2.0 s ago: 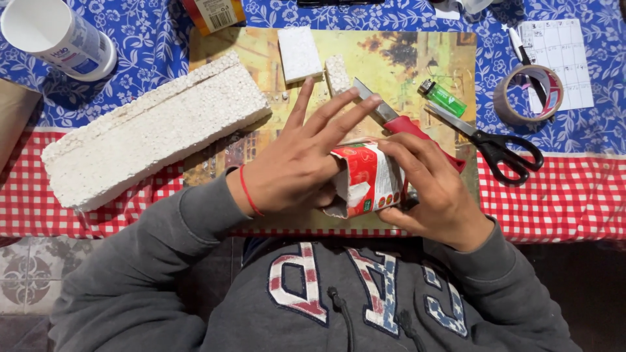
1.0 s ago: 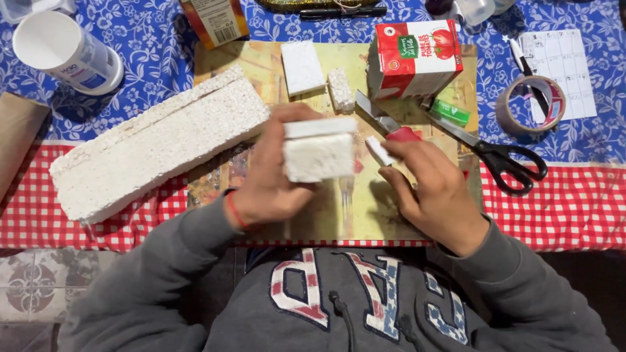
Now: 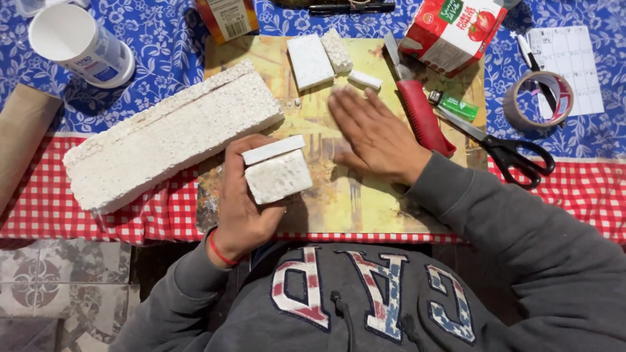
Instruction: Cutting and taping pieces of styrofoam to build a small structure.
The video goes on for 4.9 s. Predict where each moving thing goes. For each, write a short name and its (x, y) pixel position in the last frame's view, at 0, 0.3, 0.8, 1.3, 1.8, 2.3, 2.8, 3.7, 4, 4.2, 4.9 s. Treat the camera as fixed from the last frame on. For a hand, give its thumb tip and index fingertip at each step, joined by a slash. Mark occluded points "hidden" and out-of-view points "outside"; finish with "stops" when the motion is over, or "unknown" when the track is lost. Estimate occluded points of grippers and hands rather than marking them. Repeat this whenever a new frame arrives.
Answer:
small styrofoam block with thin slab: (278, 170) (260, 173) (260, 174) (263, 177) (280, 173) (271, 162) (264, 147) stops
flat rectangular styrofoam slab: (310, 62) (310, 62) (367, 86) (382, 63) stops
thin small styrofoam strip: (365, 80) (365, 80) (356, 66) (355, 66) hidden hidden hidden hidden hidden hidden hidden
left hand: (277, 196)/(266, 145) (271, 194)/(249, 142) (273, 195)/(249, 147) (268, 202)/(253, 150) (281, 199)/(271, 147) (270, 184)/(258, 141) (268, 178)/(234, 122) (284, 263)/(300, 250) (316, 255)/(330, 247) (340, 248)/(356, 245) (367, 226)/(397, 235)
right hand: (331, 157)/(331, 102) (291, 161)/(282, 115) (318, 147)/(341, 97) (340, 140)/(328, 106) (319, 115)/(314, 75) (340, 145)/(357, 90) (349, 156)/(329, 147) (334, 159)/(316, 117) (391, 131)/(358, 160) (379, 104)/(354, 149) (354, 153)/(331, 137)

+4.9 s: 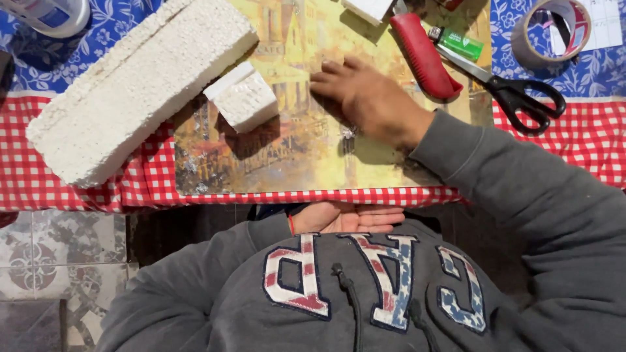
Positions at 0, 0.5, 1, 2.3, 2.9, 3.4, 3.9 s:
left hand: (361, 188)/(392, 196) (360, 175)/(399, 190) (353, 190)/(372, 200) (480, 276)/(469, 252) (371, 239)/(363, 237) (260, 157)/(268, 181) (265, 144)/(283, 162)
right hand: (342, 102)/(317, 88) (374, 195)/(350, 149) (375, 270)/(349, 219) (466, 220)/(434, 204) (609, 144)/outside unknown

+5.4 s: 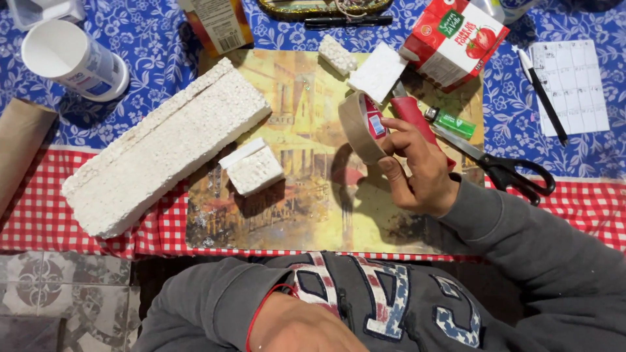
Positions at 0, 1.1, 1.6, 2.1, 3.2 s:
roll of brown packing tape: (365, 127) (380, 133) (377, 133) (382, 134) (388, 132)
right hand: (379, 157)/(388, 145) (392, 168)/(394, 154) (387, 167)/(391, 153) (393, 167)/(397, 152) (386, 177)/(393, 147)

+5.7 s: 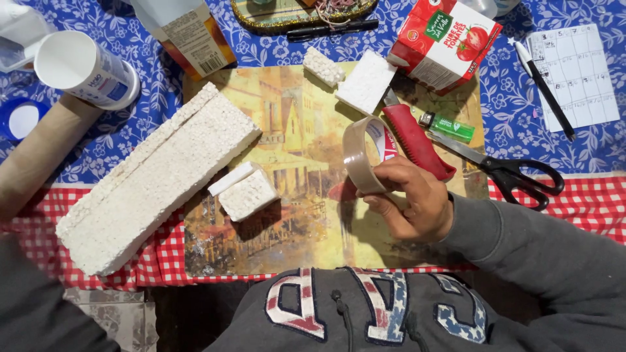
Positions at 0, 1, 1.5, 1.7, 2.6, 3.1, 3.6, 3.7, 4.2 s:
roll of brown packing tape: (370, 155) (371, 182) (353, 187) (359, 192) (358, 200) (363, 189) (376, 202) (377, 202) (367, 169)
left hand: (82, 233)/(40, 175) (345, 179)/(349, 153) (328, 170)/(336, 149) (328, 175)/(335, 157) (343, 201)/(345, 179) (342, 214)/(351, 189) (342, 225)/(362, 204) (342, 226)/(365, 205) (364, 211)/(359, 172)
right hand: (368, 199)/(374, 173) (374, 228)/(376, 205) (366, 235)/(358, 223) (365, 233)/(361, 227) (363, 239)/(355, 229) (372, 224)/(360, 213) (388, 222)/(382, 222) (387, 221)/(375, 218) (364, 210)/(353, 188)

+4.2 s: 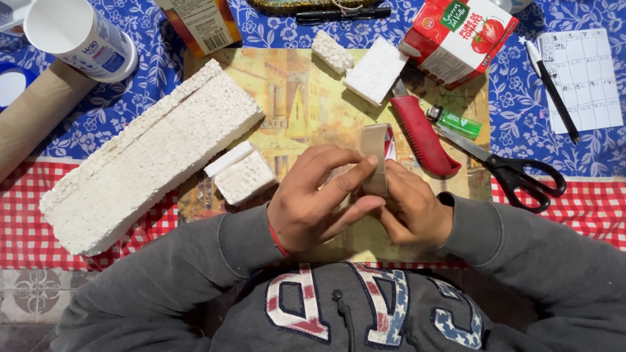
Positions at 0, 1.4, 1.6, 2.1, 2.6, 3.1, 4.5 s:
roll of brown packing tape: (378, 159) (373, 204) (374, 204) (374, 206) (372, 174) (387, 163) (431, 148)
left hand: (373, 203)/(373, 160) (362, 220)/(370, 192) (362, 222)/(360, 194) (345, 208)/(360, 189) (350, 179)/(344, 167) (356, 183)/(351, 172) (358, 188)/(354, 181)
right hand: (369, 203)/(361, 180) (399, 216)/(374, 212) (398, 216)/(372, 212) (387, 205)/(383, 208) (374, 191)/(382, 162) (364, 199)/(379, 153) (383, 183)/(381, 157)

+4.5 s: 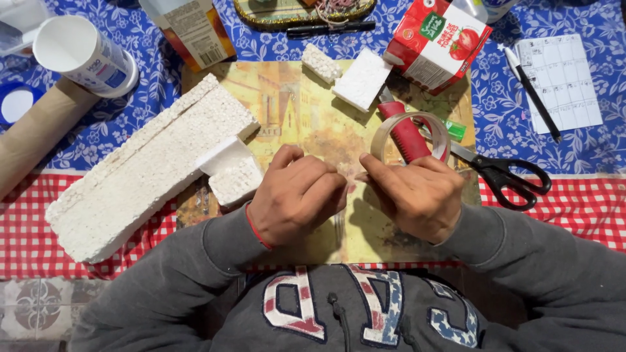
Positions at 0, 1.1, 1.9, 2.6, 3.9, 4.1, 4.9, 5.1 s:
small styrofoam block with thin slab: (231, 172) (345, 169) (341, 168) (346, 170) (349, 168) (347, 168) (340, 170) (340, 171)
roll of brown packing tape: (411, 147) (405, 128) (385, 152) (386, 153) (389, 148) (432, 134) (405, 172) (408, 175)
left hand: (344, 187)/(340, 181) (326, 191)/(355, 147) (344, 201)/(341, 126) (346, 199)/(349, 147) (339, 208)/(350, 185) (346, 207)/(350, 191) (343, 210)/(355, 180) (346, 203)/(353, 182)
right hand: (369, 182)/(366, 157) (389, 145)/(389, 129) (359, 194)/(367, 133) (367, 197)/(365, 138) (367, 198)/(370, 134) (412, 146)/(403, 124) (364, 166)/(380, 182) (362, 171)/(374, 184)

